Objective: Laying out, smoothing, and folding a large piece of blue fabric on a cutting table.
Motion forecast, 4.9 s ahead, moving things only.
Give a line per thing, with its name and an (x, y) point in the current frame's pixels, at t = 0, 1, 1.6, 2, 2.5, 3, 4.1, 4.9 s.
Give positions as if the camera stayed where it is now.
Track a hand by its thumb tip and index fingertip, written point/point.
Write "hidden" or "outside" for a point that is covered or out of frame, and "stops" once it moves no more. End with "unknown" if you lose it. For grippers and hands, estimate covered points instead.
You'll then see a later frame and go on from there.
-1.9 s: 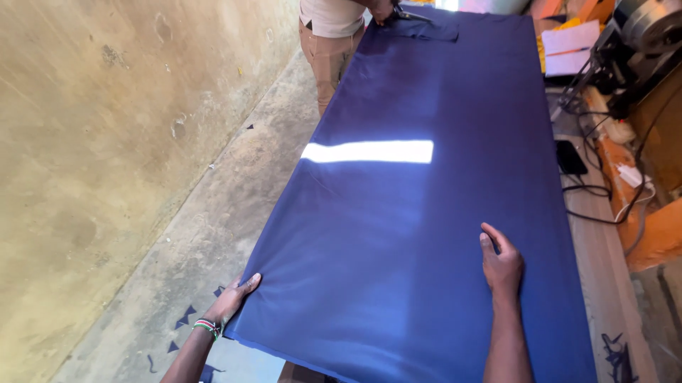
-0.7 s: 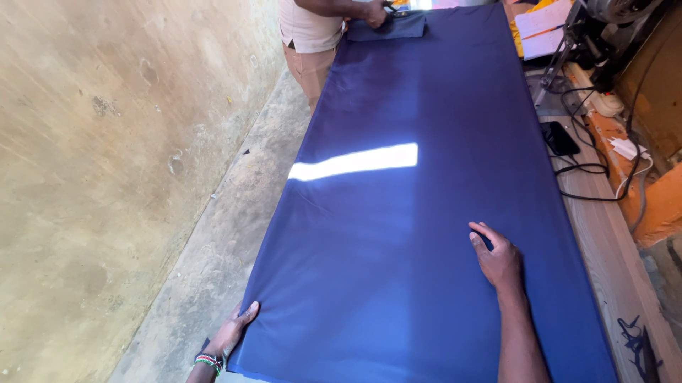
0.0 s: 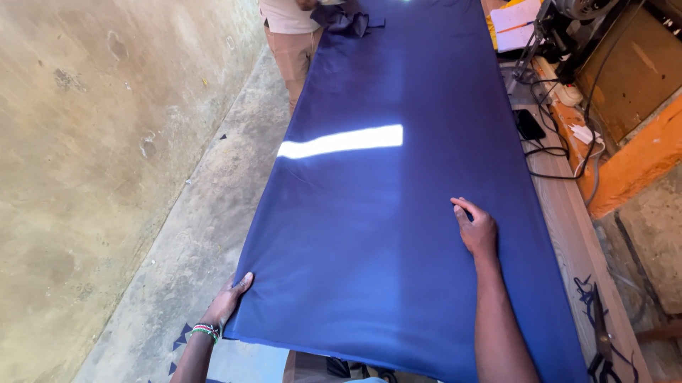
small navy fabric offcut: (350, 21) (432, 202) (465, 212) (620, 264) outside (617, 223) (571, 227) (571, 227)
left hand: (251, 273)/(253, 269) (254, 273)/(250, 267) (248, 274)/(241, 277) (245, 273)/(236, 282) (247, 273)/(236, 280) (253, 274)/(243, 281) (257, 270)/(252, 266) (248, 274)/(252, 261)
right hand: (457, 208)/(453, 201) (406, 224)/(454, 197) (461, 224)/(464, 213) (629, 263)/(647, 253) outside (640, 208)/(649, 200) (415, 268)/(416, 245) (310, 293)/(331, 260)

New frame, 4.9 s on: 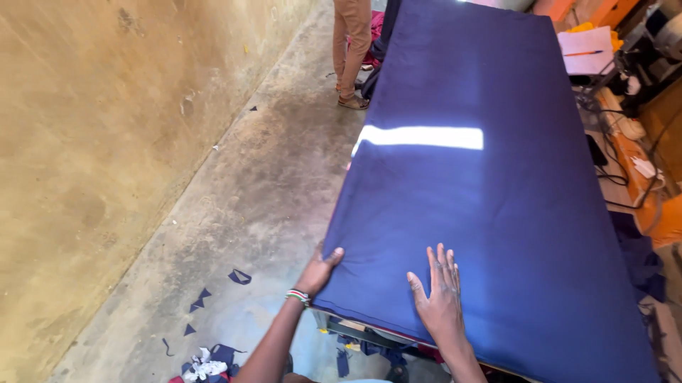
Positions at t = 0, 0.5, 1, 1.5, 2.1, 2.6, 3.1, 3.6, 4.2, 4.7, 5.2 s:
left hand: (341, 249)/(335, 237) (342, 247)/(323, 238) (341, 246)/(322, 236) stops
right hand: (411, 275)/(429, 248) (383, 288)/(403, 262) (363, 313)/(385, 284) (358, 309)/(381, 282) (357, 306)/(380, 280) stops

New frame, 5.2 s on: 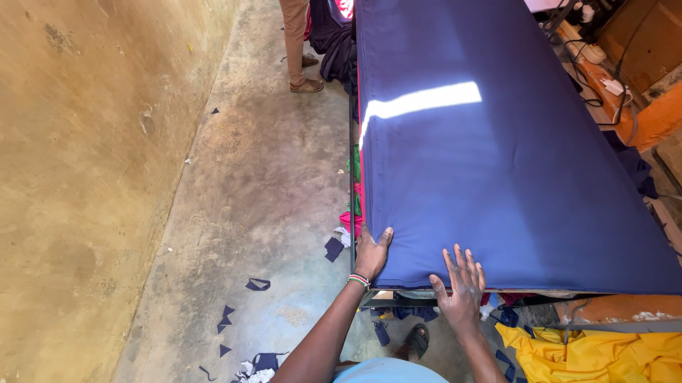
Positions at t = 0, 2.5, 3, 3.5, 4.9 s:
long loose navy fabric sheet: (338, 51) (338, 51) (338, 51) (338, 51) (263, 207)
right hand: (433, 279)/(444, 251) (372, 266)/(360, 257) (359, 280)/(350, 275) (349, 288)/(342, 281) (296, 301)/(302, 307)

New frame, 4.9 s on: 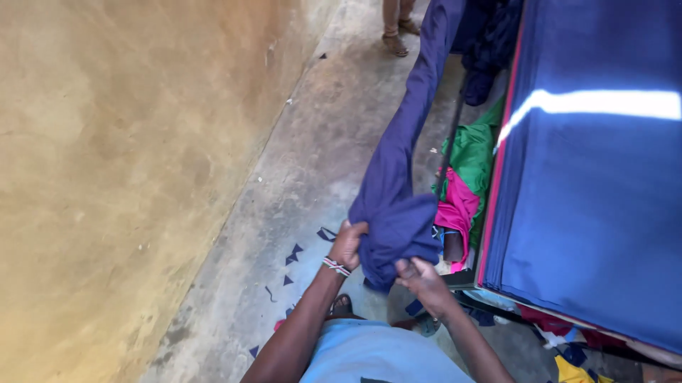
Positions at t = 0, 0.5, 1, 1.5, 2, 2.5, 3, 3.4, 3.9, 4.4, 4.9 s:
long loose navy fabric sheet: (396, 165) (417, 169) (419, 140) (394, 166) (378, 199) (411, 232) (460, 254) (459, 261) (438, 226) (457, 208) (444, 195)
left hand: (373, 230)/(376, 212) (376, 257)/(389, 252) (235, 190)/(235, 182) (300, 245)/(301, 236) (362, 253)/(374, 248) (396, 273)/(394, 247) (378, 299)/(381, 287) (390, 306)/(394, 284) (359, 290)/(360, 281) (395, 259)/(396, 242) (410, 291)/(416, 288)
right hand: (398, 261)/(401, 268) (488, 227)/(481, 219) (593, 241)/(613, 245) (421, 282)/(426, 279) (357, 346)/(360, 335) (430, 314)/(395, 318) (458, 327)/(452, 292) (374, 362)/(370, 341) (537, 343)/(519, 317) outside/(399, 353) (373, 357)/(380, 357)

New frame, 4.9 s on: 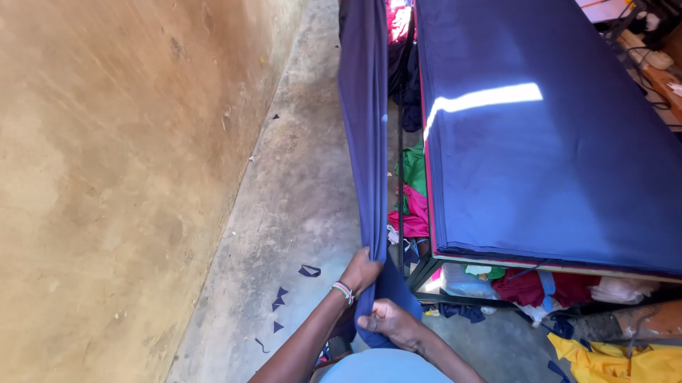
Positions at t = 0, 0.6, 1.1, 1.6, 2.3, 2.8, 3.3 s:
long loose navy fabric sheet: (368, 154) (296, 139) (346, 154) (369, 159) (353, 190) (335, 188) (355, 203)
left hand: (379, 264)/(384, 261) (349, 246)/(356, 231) (347, 237)/(368, 232) (362, 203)/(360, 199) (309, 183)/(315, 183) (258, 275)/(264, 269) (289, 247)/(284, 247)
right hand: (357, 320)/(364, 323) (262, 280)/(259, 284) (360, 205)/(358, 207) (351, 251)/(355, 239) (423, 247)/(422, 247) (397, 297)/(394, 281) (394, 299)/(390, 284)

